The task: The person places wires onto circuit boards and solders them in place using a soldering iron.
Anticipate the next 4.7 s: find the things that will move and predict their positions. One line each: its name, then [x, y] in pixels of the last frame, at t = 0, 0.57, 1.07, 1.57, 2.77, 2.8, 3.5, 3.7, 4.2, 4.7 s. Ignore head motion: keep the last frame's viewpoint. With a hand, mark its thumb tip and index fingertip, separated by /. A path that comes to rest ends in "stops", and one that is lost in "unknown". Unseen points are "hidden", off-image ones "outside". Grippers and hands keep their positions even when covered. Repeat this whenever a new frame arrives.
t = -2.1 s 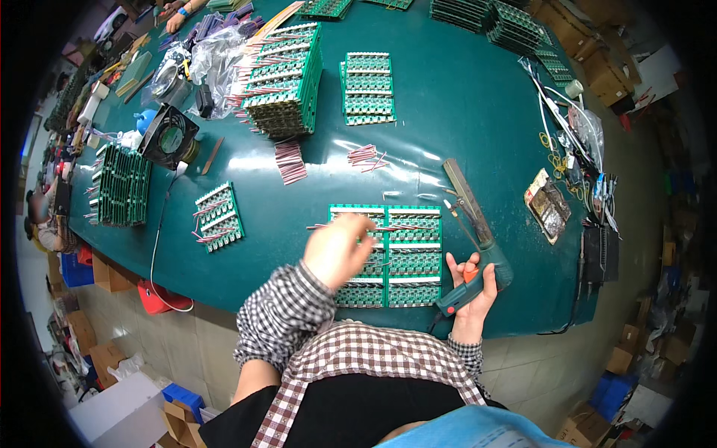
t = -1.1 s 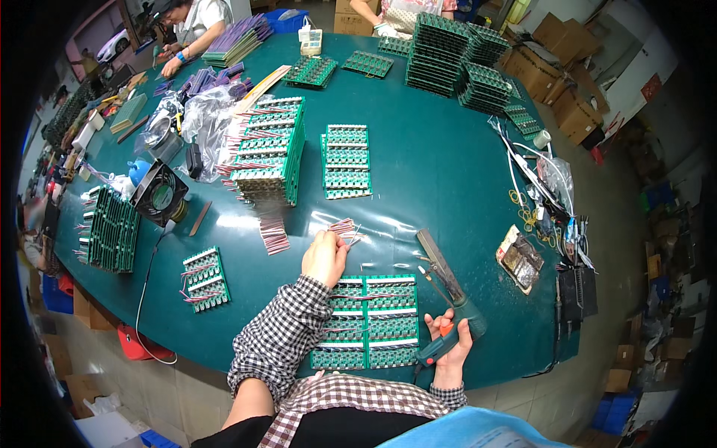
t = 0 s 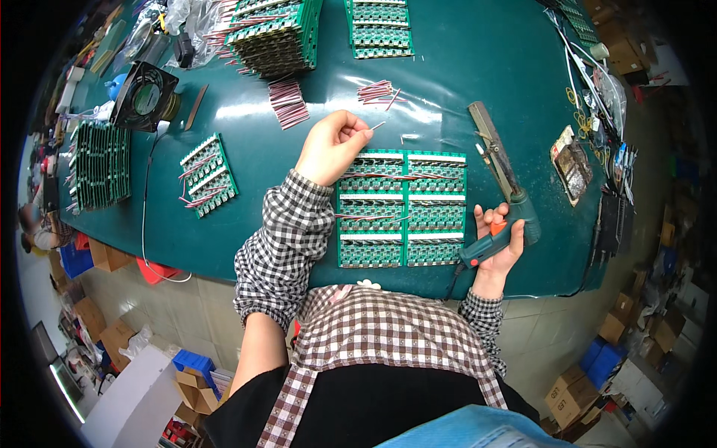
green soldering gun with orange trigger: [519, 208] [565, 173] [536, 172] [502, 176] [499, 194] [499, 195] [498, 205] [496, 214] [502, 206] [501, 212]
short red and white wire: [373, 128] [412, 178] [425, 196] [440, 200] [445, 207] [445, 207] [446, 214] [445, 220] [448, 212] [443, 227]
left hand: [367, 135]/[362, 132] [407, 188]/[409, 181] [420, 201]/[421, 195] [430, 211]/[430, 205] [438, 220]/[437, 214] [439, 221]/[437, 214] [441, 221]/[440, 213] [441, 228]/[438, 221] [439, 222]/[437, 214] [434, 234]/[434, 227]
right hand: [523, 222]/[503, 211] [557, 188]/[538, 165] [524, 187]/[514, 167] [459, 201]/[483, 169] [453, 212]/[482, 184] [453, 213]/[481, 184] [456, 215]/[472, 202] [455, 221]/[471, 211] [457, 214]/[481, 191] [453, 229]/[477, 199]

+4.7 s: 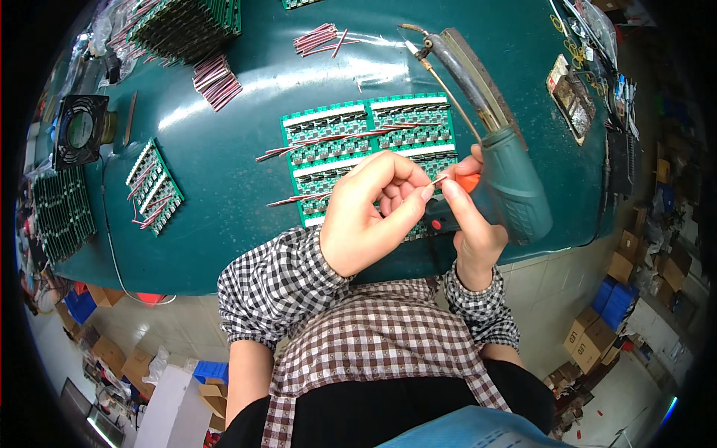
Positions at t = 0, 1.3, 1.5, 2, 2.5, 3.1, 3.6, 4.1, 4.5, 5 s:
green soldering gun with orange trigger: [506, 157] [497, 144] [496, 142] [502, 149] [529, 180] [546, 217] [533, 235] [520, 245] [512, 249] [507, 255]
short red and white wire: [432, 185] [410, 193] [408, 191] [400, 188] [376, 200] [390, 193] [394, 183] stops
left hand: [422, 196]/[420, 187] [413, 194]/[409, 184] [409, 195]/[405, 184] [401, 192]/[395, 182] [369, 205]/[372, 197] [386, 195]/[386, 190] [389, 182]/[386, 178] stops
right hand: [446, 185]/[472, 143] [433, 181]/[462, 139] [433, 180]/[461, 138] [437, 186]/[469, 143] [529, 208]/[502, 175] [537, 248]/[526, 208] [526, 267]/[517, 225] [506, 277]/[502, 249] [496, 278]/[492, 252] [476, 287]/[501, 240]

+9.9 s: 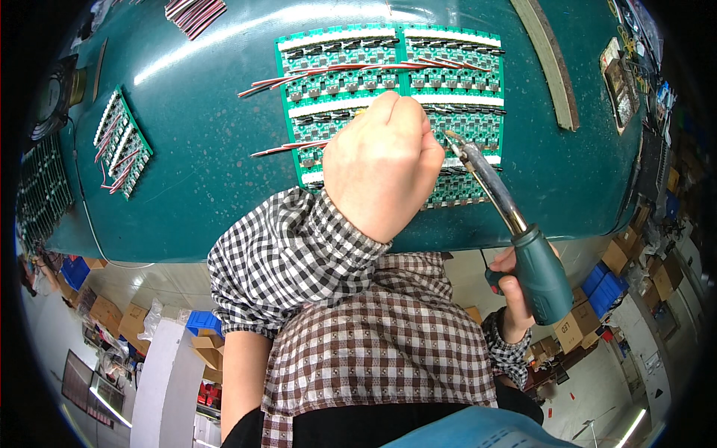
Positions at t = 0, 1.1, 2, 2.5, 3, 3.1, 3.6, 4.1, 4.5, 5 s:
green soldering gun with orange trigger: [534, 248] [546, 250] [612, 236] [549, 241] [542, 236] [542, 236] [540, 235] [540, 235] [545, 238] [539, 239]
right hand: [493, 281]/[525, 231] [507, 277]/[536, 230] [606, 259]/[599, 220] [520, 278]/[531, 236] [507, 272]/[526, 229] [506, 272]/[525, 228] [515, 267]/[514, 240] [515, 266]/[514, 237] [513, 272]/[530, 228] [502, 275]/[528, 226]

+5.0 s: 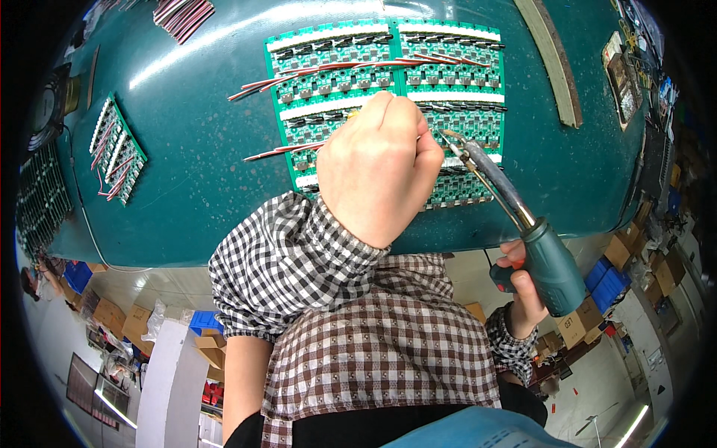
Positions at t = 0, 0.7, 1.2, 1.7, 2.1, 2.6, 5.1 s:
green soldering gun with orange trigger: [543, 241] [649, 200] [630, 240] [554, 244] [542, 244] stops
short red and white wire: hidden [391, 144] [417, 134] [418, 137] hidden hidden hidden
left hand: [416, 133]/[413, 132] [397, 147]/[394, 143] [420, 135]/[414, 129] [414, 131]/[412, 130] [414, 134]/[412, 131] [418, 137]/[414, 134] [422, 136]/[417, 132]
right hand: [505, 278]/[532, 227] [634, 214]/[641, 212] [613, 247]/[614, 220] [525, 279]/[526, 241] [502, 275]/[525, 233] [497, 276]/[524, 233] [499, 277]/[528, 238]

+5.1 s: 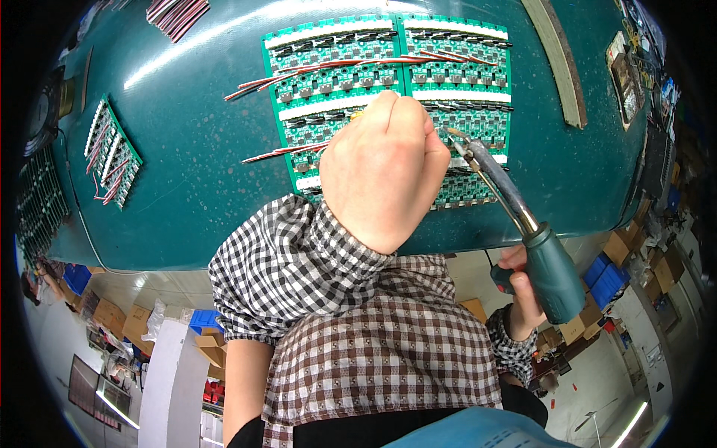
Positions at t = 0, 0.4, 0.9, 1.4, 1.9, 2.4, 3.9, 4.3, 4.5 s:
green soldering gun with orange trigger: [544, 246] [541, 241] [656, 196] [648, 239] [586, 236] [571, 233] [619, 260] [634, 211] [634, 197]
short red and white wire: hidden hidden [389, 143] [414, 137] [461, 174] hidden [417, 145] [407, 143] [407, 141]
left hand: [421, 135]/[416, 132] [417, 133]/[412, 130] [392, 146]/[388, 145] [418, 137]/[410, 132] [497, 181]/[495, 149] [503, 148]/[504, 155] [414, 159]/[408, 141] [409, 158]/[400, 142] [406, 156]/[397, 143]
right hand: [499, 277]/[527, 237] [503, 275]/[526, 238] [644, 225]/[646, 213] [634, 231]/[636, 217] [581, 263]/[560, 229] [567, 259]/[543, 231] [620, 273]/[608, 260] [636, 219]/[626, 214] [636, 201]/[626, 195]

